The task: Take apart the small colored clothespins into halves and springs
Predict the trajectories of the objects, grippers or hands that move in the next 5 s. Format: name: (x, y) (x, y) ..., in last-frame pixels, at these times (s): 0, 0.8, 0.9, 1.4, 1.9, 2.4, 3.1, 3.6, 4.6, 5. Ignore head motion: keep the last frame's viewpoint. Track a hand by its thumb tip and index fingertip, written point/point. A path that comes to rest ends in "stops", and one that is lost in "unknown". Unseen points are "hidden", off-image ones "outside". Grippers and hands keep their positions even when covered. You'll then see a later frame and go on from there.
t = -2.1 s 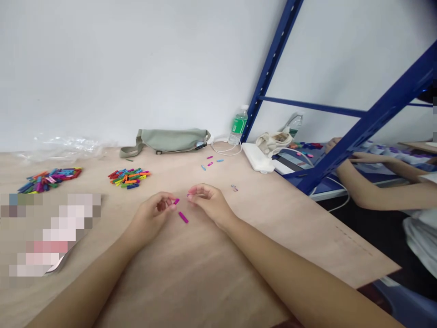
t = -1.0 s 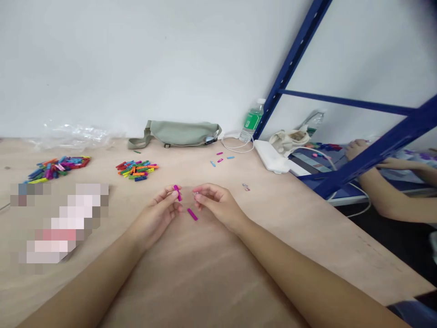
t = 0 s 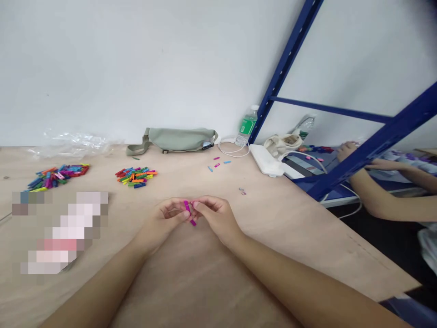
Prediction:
small metal spring: (193, 206) (188, 208) (188, 208) (189, 210) (191, 212) (191, 212) (191, 212) (189, 211) (189, 208) (189, 216)
right hand: (196, 201)/(190, 205) (190, 207)/(190, 202) (191, 209)/(189, 201) (192, 212)/(190, 213) (194, 212)/(197, 217) (196, 212)/(195, 217) (197, 211)/(198, 217) (193, 213)/(196, 218) (193, 215)/(190, 202) (195, 227)/(191, 212)

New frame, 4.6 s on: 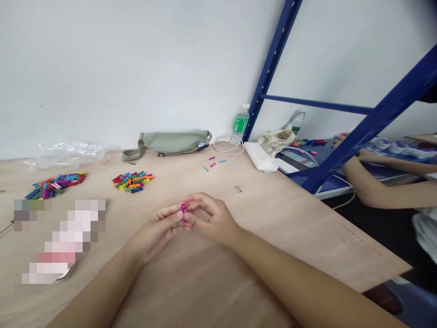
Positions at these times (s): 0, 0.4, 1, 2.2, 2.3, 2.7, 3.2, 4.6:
magenta clothespin half: (184, 210) (183, 216) (168, 204) (180, 209) (181, 210) (185, 213) (185, 212) (185, 208)
magenta clothespin half: hidden hidden (184, 220) (183, 215) (183, 216) (187, 210) (186, 209) (187, 207)
small metal spring: (184, 209) (184, 216) (167, 200) (180, 207) (181, 208) hidden hidden hidden
left hand: (183, 213)/(189, 205) (184, 220)/(189, 212) (168, 203)/(169, 195) (179, 211)/(183, 204) (180, 212)/(184, 206) (182, 213)/(185, 210) stops
right hand: (188, 215)/(185, 203) (189, 227)/(185, 212) (186, 223)/(181, 214) (192, 215)/(192, 208) (191, 217)/(190, 211) (191, 215)/(189, 206) (190, 213)/(191, 207) (193, 210)/(184, 201)

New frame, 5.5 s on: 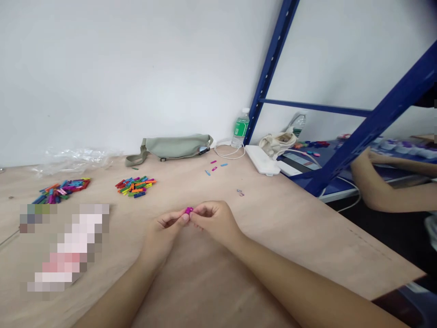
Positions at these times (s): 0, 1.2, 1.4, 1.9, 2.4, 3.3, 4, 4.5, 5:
magenta clothespin half: (188, 211) (186, 214) (186, 215) (185, 219) (187, 225) (186, 221) stops
magenta clothespin half: (190, 210) (189, 214) (189, 215) (187, 218) (189, 225) (188, 220) stops
left hand: (187, 216)/(191, 212) (186, 218)/(188, 215) (186, 220)/(187, 216) (184, 222)/(187, 220) (183, 228)/(186, 226) (188, 226)/(192, 221) (185, 224)/(193, 221) (183, 223)/(192, 217) (183, 224)/(189, 222)
right hand: (192, 213)/(190, 218) (192, 220)/(191, 224) (190, 219)/(190, 224) (191, 222)/(195, 226) (193, 228)/(187, 227) (193, 222)/(191, 224) (191, 224)/(183, 218) (193, 222)/(189, 223) (193, 222)/(191, 223)

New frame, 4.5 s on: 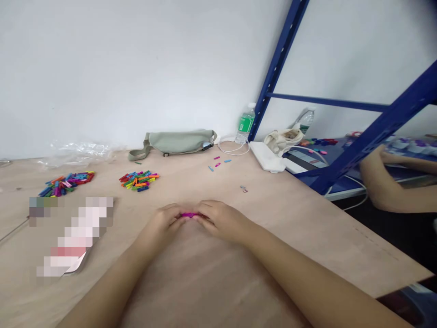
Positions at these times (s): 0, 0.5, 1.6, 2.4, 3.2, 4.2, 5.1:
magenta clothespin half: (188, 215) (188, 215) (187, 218) (188, 214) (190, 216) (154, 184) (154, 184)
magenta clothespin half: (190, 215) (190, 215) (189, 218) (190, 214) (192, 216) (155, 184) (155, 184)
magenta clothespin half: (216, 158) (216, 158) (216, 158) (216, 158) (216, 158) (216, 158) (204, 173)
left hand: (187, 218)/(195, 212) (187, 219)/(192, 216) (188, 220)/(190, 222) (185, 216)/(192, 209) (187, 221)/(189, 228) (150, 186)/(154, 186) (154, 185)/(158, 186)
right hand: (197, 217)/(192, 217) (196, 217)/(195, 218) (196, 219)/(198, 224) (197, 217)/(195, 219) (197, 218)/(192, 218) (167, 170)/(173, 173) (217, 165)/(216, 167)

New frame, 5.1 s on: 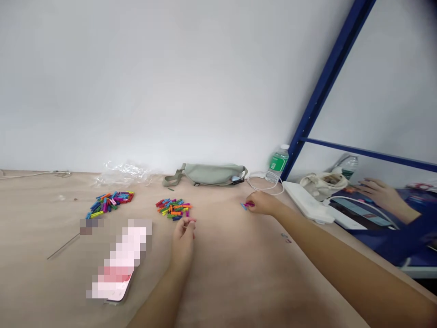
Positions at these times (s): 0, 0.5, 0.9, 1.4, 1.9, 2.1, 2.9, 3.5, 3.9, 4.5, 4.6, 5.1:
magenta clothespin half: (249, 206) (232, 229) (213, 262) (213, 262) (216, 262) (215, 263) (223, 268) (227, 276) (227, 273) (225, 252) stops
magenta clothespin half: (241, 213) (234, 226) (214, 257) (214, 257) (217, 258) (218, 257) (224, 267) (228, 275) (229, 275) (227, 250) stops
small metal spring: (287, 241) (287, 241) (287, 241) (289, 243) (268, 250) (235, 265) (236, 252) (237, 249) (235, 249) (236, 249) (237, 248) (236, 252)
left hand: (194, 219)/(196, 220) (195, 221)/(196, 221) (193, 221)/(195, 221) (207, 234)/(209, 233) (213, 268)/(222, 266) (215, 268)/(226, 270) (223, 268)/(233, 269) (229, 279)/(238, 276) (228, 274)/(238, 279) (230, 251)/(231, 250) (231, 253)/(230, 253) (234, 256)/(227, 251)
right hand: (252, 206)/(251, 207) (240, 232)/(232, 227) (235, 247)/(225, 244) (293, 242)/(299, 245) (282, 265)/(269, 252) (242, 271)/(236, 265) (244, 254)/(235, 245) (241, 249)/(234, 241) (240, 251)/(236, 243) (242, 252)/(240, 240) (243, 252)/(240, 242) (245, 255)/(237, 248)

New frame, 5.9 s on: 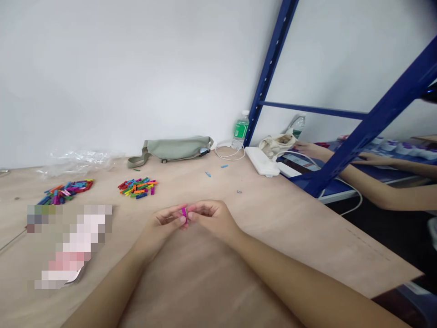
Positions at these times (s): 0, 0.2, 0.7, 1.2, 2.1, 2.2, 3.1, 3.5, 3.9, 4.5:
left hand: (185, 217)/(187, 203) (185, 218)/(187, 203) (186, 217)/(189, 209) (186, 217)/(189, 208) (187, 220)/(190, 215) (187, 219)/(190, 215) (186, 216)/(189, 212) (186, 219)/(189, 217) (186, 223)/(190, 224) (187, 224)/(192, 220)
right hand: (192, 213)/(187, 210) (191, 214)/(187, 210) (191, 214)/(191, 209) (191, 215)/(190, 211) (192, 216)/(191, 219) (192, 216)/(191, 219) (192, 214)/(189, 220) (191, 216)/(190, 220) (191, 221)/(185, 208) (190, 224)/(185, 214)

